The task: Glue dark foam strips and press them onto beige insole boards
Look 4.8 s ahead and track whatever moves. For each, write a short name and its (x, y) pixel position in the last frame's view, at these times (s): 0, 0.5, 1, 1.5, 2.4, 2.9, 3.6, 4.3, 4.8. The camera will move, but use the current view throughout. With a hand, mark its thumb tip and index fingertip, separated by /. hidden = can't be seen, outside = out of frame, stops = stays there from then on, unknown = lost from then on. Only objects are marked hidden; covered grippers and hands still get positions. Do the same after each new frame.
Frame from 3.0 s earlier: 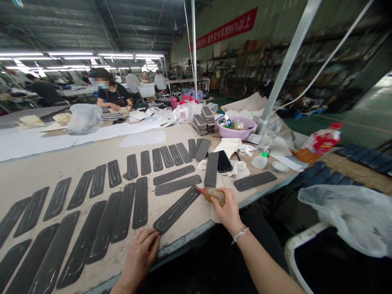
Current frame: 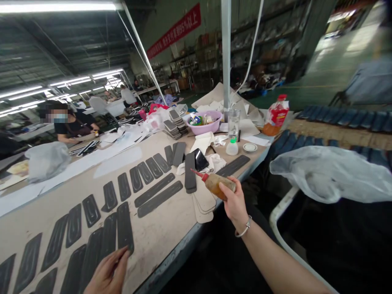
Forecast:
glue squeeze bottle with red nozzle: (219, 185) (221, 184) (220, 185) (199, 205) (161, 249) (179, 215) (174, 224) (176, 240) (182, 220)
dark foam strip: (190, 172) (190, 171) (190, 170) (166, 222) (163, 224) stops
left hand: (127, 257)/(129, 249) (192, 184)/(191, 185) (188, 184)/(189, 187) (147, 258)/(151, 253) (145, 269)/(149, 262) (146, 269)/(149, 261) stops
right hand: (222, 184)/(229, 180) (226, 183)/(232, 179) (224, 185)/(230, 180) (200, 208)/(207, 195) (167, 253)/(162, 243) (184, 217)/(180, 210) (178, 226)/(178, 216) (180, 242)/(177, 232) (186, 223)/(185, 214)

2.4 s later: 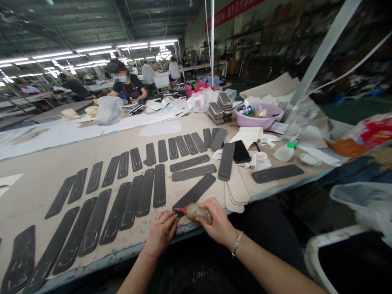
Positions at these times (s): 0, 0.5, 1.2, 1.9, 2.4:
glue squeeze bottle with red nozzle: (197, 212) (217, 192) (213, 198) (211, 211) (222, 198)
right hand: (200, 218)/(200, 209) (220, 196)/(219, 189) (215, 201)/(218, 193) (214, 215)/(215, 206) (224, 202)/(226, 194)

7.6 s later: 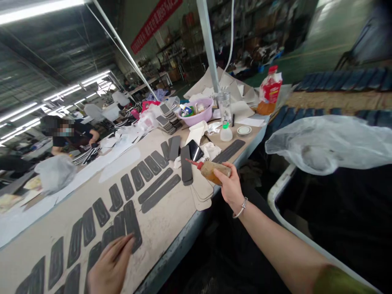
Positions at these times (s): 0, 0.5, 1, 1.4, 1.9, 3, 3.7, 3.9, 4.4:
glue squeeze bottle with red nozzle: (214, 171) (215, 170) (211, 173) (214, 172) (208, 178) (165, 234) (191, 195) (180, 212) (174, 218)
dark foam strip: (186, 164) (186, 161) (186, 160) (186, 161) (173, 194) (164, 218) stops
right hand: (216, 171)/(224, 166) (218, 169)/(225, 165) (214, 173)/(221, 168) (218, 171)/(224, 167) (211, 179)/(217, 170) (172, 234)/(166, 229) (193, 195)/(194, 189) (183, 213)/(182, 204) (178, 220)/(176, 213)

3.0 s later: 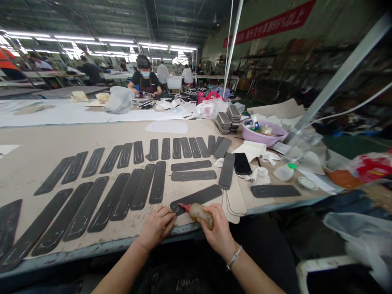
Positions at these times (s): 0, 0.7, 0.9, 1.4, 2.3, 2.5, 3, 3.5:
glue squeeze bottle with red nozzle: (200, 214) (235, 201) (220, 207) (212, 208) (212, 217) (230, 212) (218, 212) (239, 204)
right hand: (204, 219)/(204, 211) (237, 203)/(242, 198) (222, 210)/(227, 203) (215, 212)/(217, 206) (217, 223)/(218, 213) (233, 216)/(236, 208) (222, 217)/(225, 209) (242, 206)/(247, 201)

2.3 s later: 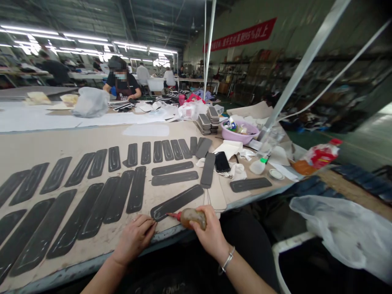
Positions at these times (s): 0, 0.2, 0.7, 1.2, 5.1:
glue squeeze bottle with red nozzle: (192, 218) (209, 210) (197, 212) (217, 201) (241, 195)
right hand: (196, 223)/(197, 213) (212, 214)/(214, 205) (201, 216)/(203, 208) (219, 203)/(223, 197) (246, 195)/(251, 193)

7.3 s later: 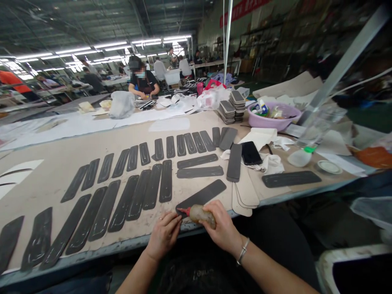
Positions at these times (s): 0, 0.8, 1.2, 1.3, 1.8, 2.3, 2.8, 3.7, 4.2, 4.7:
glue squeeze bottle with red nozzle: (200, 215) (239, 196) (222, 207) (212, 212) (209, 220) (243, 201) (227, 206) (249, 202) (285, 193) (309, 197)
dark foam strip: (202, 197) (200, 200) (201, 200) (201, 200) (201, 200) (202, 200) (202, 200) (201, 199) (221, 174) (245, 144)
right hand: (205, 222)/(203, 213) (241, 200)/(244, 193) (224, 210)/(228, 202) (216, 215)/(218, 206) (214, 224)/(213, 214) (246, 205)/(248, 198) (230, 212)/(231, 203) (251, 204)/(257, 194) (301, 195)/(290, 191) (323, 200)/(311, 194)

